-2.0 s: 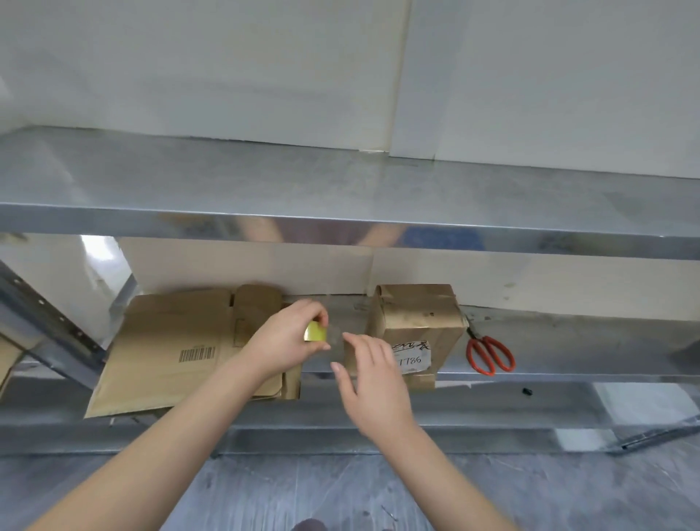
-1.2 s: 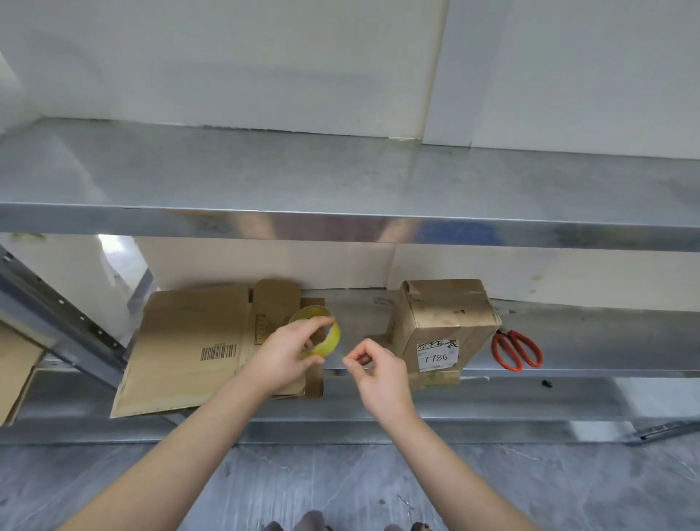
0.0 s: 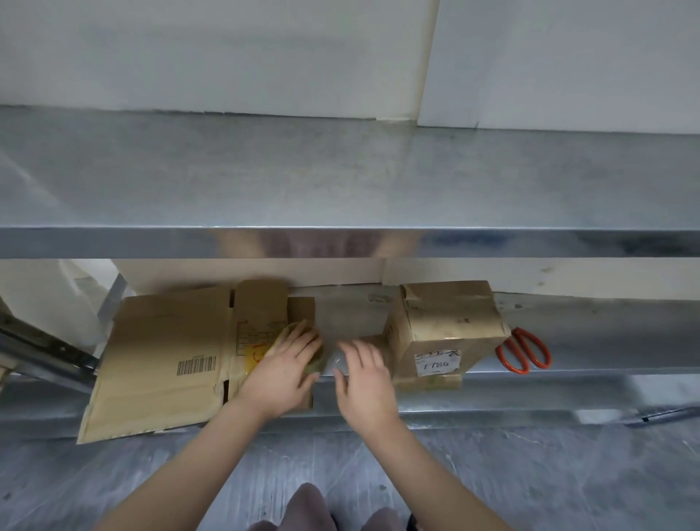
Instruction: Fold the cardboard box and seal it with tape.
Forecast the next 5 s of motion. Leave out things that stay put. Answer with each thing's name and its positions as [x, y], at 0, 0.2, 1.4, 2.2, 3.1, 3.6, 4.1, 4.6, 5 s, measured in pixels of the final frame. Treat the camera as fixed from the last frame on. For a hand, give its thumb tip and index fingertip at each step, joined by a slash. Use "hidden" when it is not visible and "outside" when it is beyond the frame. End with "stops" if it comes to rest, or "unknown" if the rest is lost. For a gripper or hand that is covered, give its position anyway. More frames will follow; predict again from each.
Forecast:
small brown cardboard box: [445, 332] [445, 332] [442, 333] [442, 343] [453, 323] [448, 318] stops
left hand: [321, 369]/[322, 335] [346, 362]/[341, 323] [454, 326]/[421, 292] [461, 359]/[414, 292] [455, 334]/[446, 303] [432, 339]/[418, 299] [309, 386]/[299, 361] [297, 388]/[302, 373] [318, 369]/[318, 357]
right hand: [338, 368]/[342, 343] [358, 377]/[359, 338] [478, 324]/[492, 289] [468, 346]/[510, 309] [478, 333]/[482, 305] [472, 350]/[470, 314] [348, 375]/[346, 342] [342, 355]/[342, 355] [352, 367]/[358, 372]

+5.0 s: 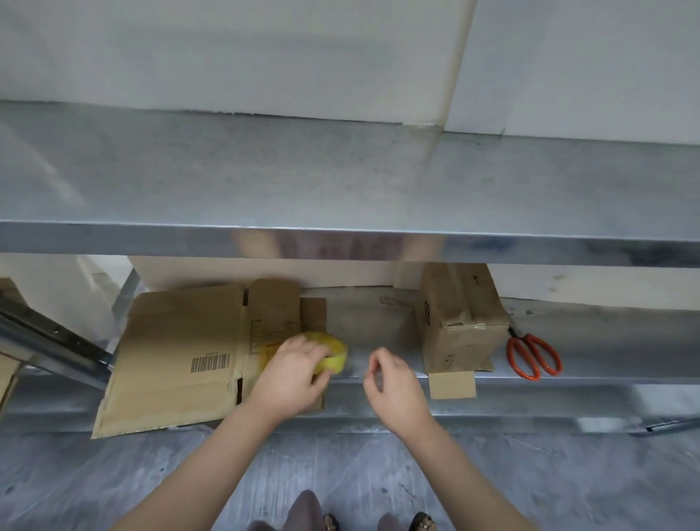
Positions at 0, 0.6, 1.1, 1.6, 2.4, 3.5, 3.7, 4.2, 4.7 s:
yellow tape roll: [325, 353] [413, 379] [426, 329] [425, 305] [446, 322] [404, 306] [422, 329] [397, 313] [398, 325]
small brown cardboard box: [462, 323] [462, 323] [462, 323] [462, 323] [463, 329] [485, 331] stops
left hand: [332, 370]/[331, 358] [435, 391]/[431, 363] [443, 339]/[423, 319] [442, 327]/[440, 300] [449, 355]/[442, 322] [436, 326]/[413, 282] [450, 336]/[432, 305] [425, 317]/[413, 295] [423, 336]/[410, 311]
right hand: [365, 369]/[371, 374] [450, 388]/[459, 392] [536, 334]/[551, 346] [501, 327]/[502, 312] [460, 325]/[453, 289] [505, 312]/[506, 320] [520, 308]/[520, 318] [524, 318]/[535, 331] [516, 313]/[516, 319]

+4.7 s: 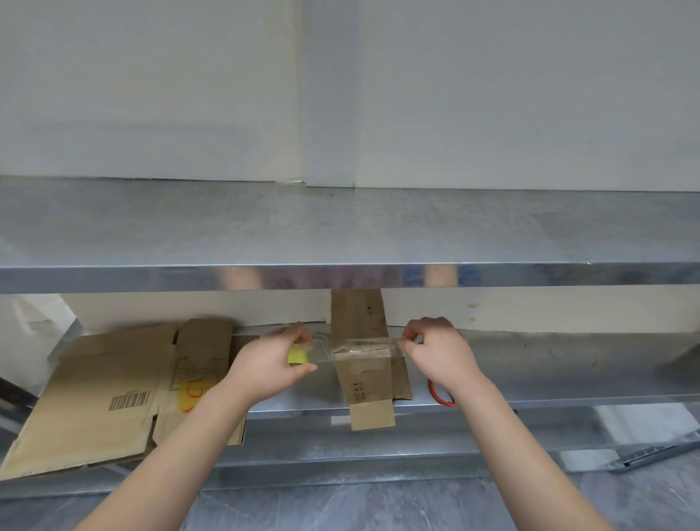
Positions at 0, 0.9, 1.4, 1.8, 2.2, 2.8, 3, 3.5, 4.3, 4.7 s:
yellow tape roll: [296, 354] [325, 353] [313, 358] [306, 354] [291, 366] [310, 364] [309, 360] [308, 348] [302, 368] [298, 365]
red-handled scissors: [442, 393] [442, 393] [442, 393] [442, 393] [442, 393] [442, 393] [442, 393] [442, 393] [457, 371] [432, 426]
left hand: [317, 362]/[308, 339] [343, 358]/[359, 323] [337, 355]/[336, 334] [327, 363]/[321, 344] [324, 361]/[315, 338] [321, 374]/[315, 353] [322, 378]/[318, 350] [328, 360]/[324, 343] [324, 364]/[317, 347] [320, 365]/[316, 346]
right hand: [401, 337]/[404, 343] [395, 368]/[399, 333] [381, 362]/[391, 336] [383, 363]/[389, 341] [380, 363]/[386, 337] [381, 366]/[387, 333] [383, 367]/[388, 332] [401, 362]/[406, 323] [464, 415]/[465, 401] [433, 463]/[436, 425]

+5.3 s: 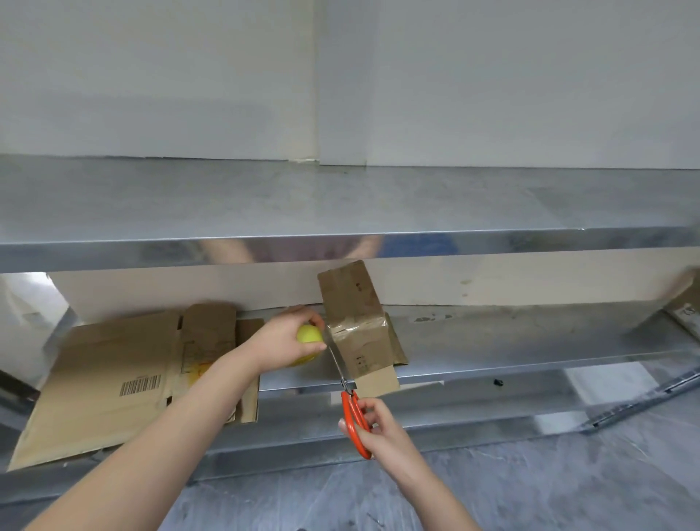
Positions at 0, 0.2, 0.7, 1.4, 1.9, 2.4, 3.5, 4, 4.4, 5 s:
yellow tape roll: [307, 340] [308, 339] [315, 333] [323, 332] [327, 329] [325, 335] [298, 347] [295, 335] [272, 353] [239, 354]
red-handled scissors: [351, 405] [347, 396] [354, 387] [365, 388] [388, 398] [435, 352] [438, 358] stops
left hand: [326, 344]/[322, 325] [326, 343]/[323, 326] [331, 340]/[328, 323] [333, 345]/[332, 330] [336, 340]/[334, 325] [338, 347]/[335, 333] [314, 347]/[309, 334] [313, 343]/[310, 327] [291, 358]/[292, 341] [262, 382]/[253, 345]
right hand: [335, 421]/[348, 410] [337, 404]/[343, 401] [353, 395]/[350, 394] [348, 396]/[363, 378] [375, 413]/[386, 386] [438, 360]/[449, 345] [377, 350]/[376, 322] [328, 347]/[330, 329] [290, 347]/[293, 346] [269, 381]/[274, 387]

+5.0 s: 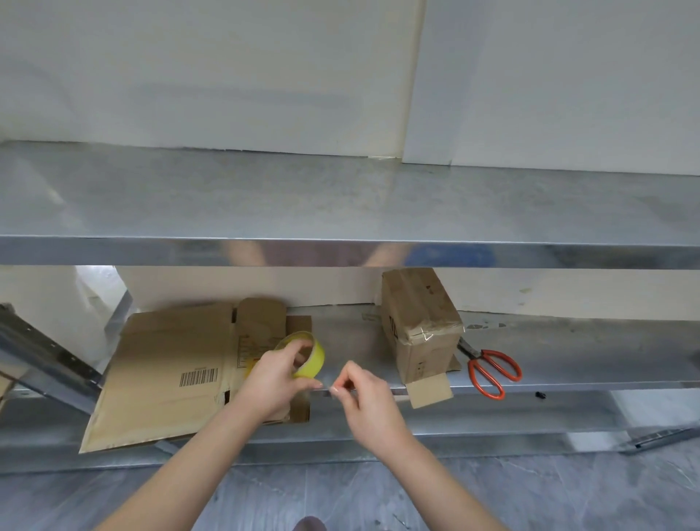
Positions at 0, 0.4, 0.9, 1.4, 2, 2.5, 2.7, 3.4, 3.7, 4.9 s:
yellow tape roll: [302, 355] [310, 357] [315, 357] [324, 356] [338, 356] stops
left hand: [323, 384]/[312, 345] [324, 375]/[321, 353] [324, 377]/[324, 350] [357, 362]/[355, 331] [439, 348]/[415, 316] [431, 333]/[428, 310] [455, 337]/[435, 310] [418, 336]/[430, 310] [428, 329]/[436, 310] [415, 314]/[403, 277]
right hand: [334, 385]/[340, 392] [359, 362]/[359, 366] [353, 393]/[362, 375] [366, 377]/[359, 349] [462, 343]/[453, 316] [457, 330]/[452, 314] [454, 338]/[448, 316] [465, 333]/[451, 317] [459, 323]/[453, 312] [460, 347]/[462, 315]

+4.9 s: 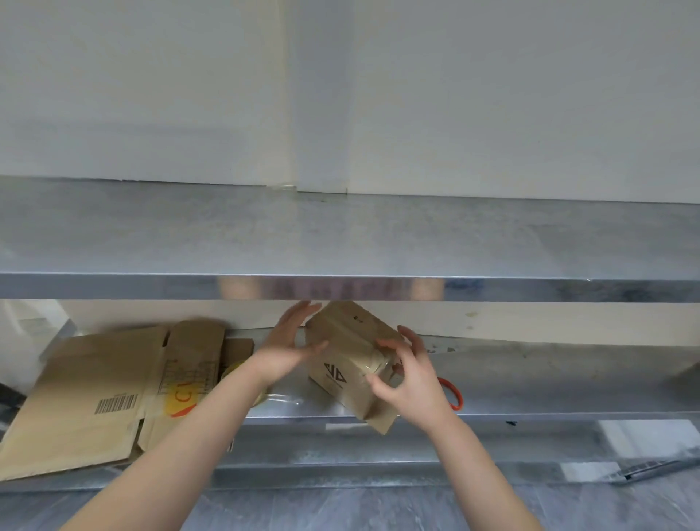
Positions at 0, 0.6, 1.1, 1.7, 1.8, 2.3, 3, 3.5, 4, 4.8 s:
yellow tape roll: [249, 389] [249, 389] [249, 389] [249, 389] [249, 389] [249, 389] [236, 382] [228, 384] [249, 413] [314, 397]
small brown cardboard box: [352, 360] [355, 361] [365, 356] [372, 354] stops
left hand: [330, 342]/[322, 303] [331, 380]/[315, 319] [361, 395]/[330, 336] [346, 366]/[357, 332] [341, 375]/[351, 342] [260, 409]/[263, 382] [245, 408]/[253, 391] [234, 399]/[245, 388] [272, 418]/[280, 392] [335, 391]/[335, 366]
right hand: [367, 378]/[377, 343] [386, 360]/[409, 325] [363, 386]/[384, 359] [393, 369]/[402, 337] [386, 382]/[398, 345] [359, 467]/[364, 424] [289, 410]/[292, 400] [293, 399]/[289, 397] [325, 410]/[329, 420] [425, 375]/[429, 381]

